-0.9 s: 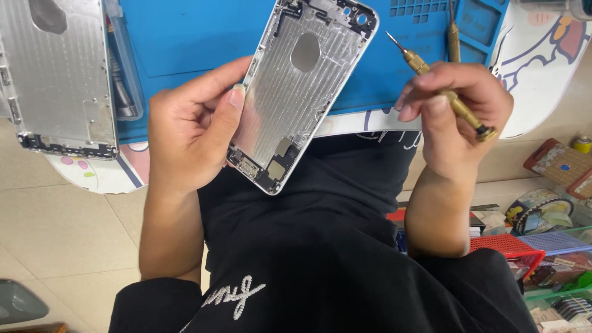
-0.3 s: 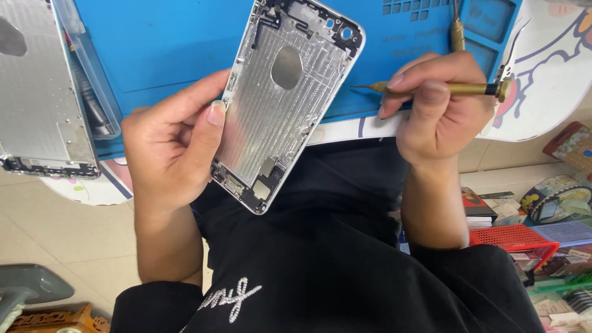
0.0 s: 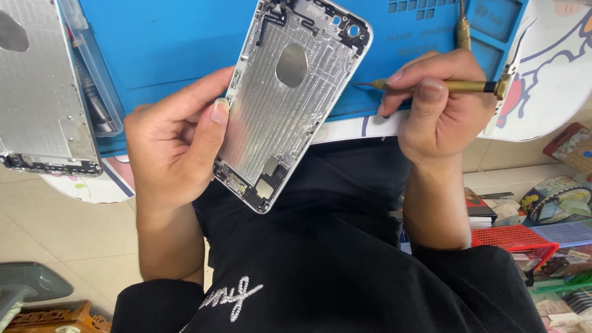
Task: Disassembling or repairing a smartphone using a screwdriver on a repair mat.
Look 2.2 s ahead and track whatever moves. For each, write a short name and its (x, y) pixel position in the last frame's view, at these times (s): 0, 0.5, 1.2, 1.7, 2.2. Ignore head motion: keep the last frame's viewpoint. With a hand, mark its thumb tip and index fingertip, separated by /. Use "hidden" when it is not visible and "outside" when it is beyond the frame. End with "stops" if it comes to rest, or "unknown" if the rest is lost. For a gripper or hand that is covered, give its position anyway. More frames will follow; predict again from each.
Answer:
silver phone back housing: (285, 102) (287, 102) (288, 101) (302, 136) (296, 154)
brass precision screwdriver: (436, 86) (433, 85) (441, 79) (469, 149) (352, 128)
left hand: (221, 101)/(226, 72) (221, 102)/(227, 71) (223, 102)/(230, 73) (247, 122)/(269, 93) (258, 145)/(275, 120)
right hand: (430, 84)/(408, 75) (429, 83)/(406, 73) (430, 83)/(420, 73) (441, 147)/(438, 121) (325, 130)/(331, 117)

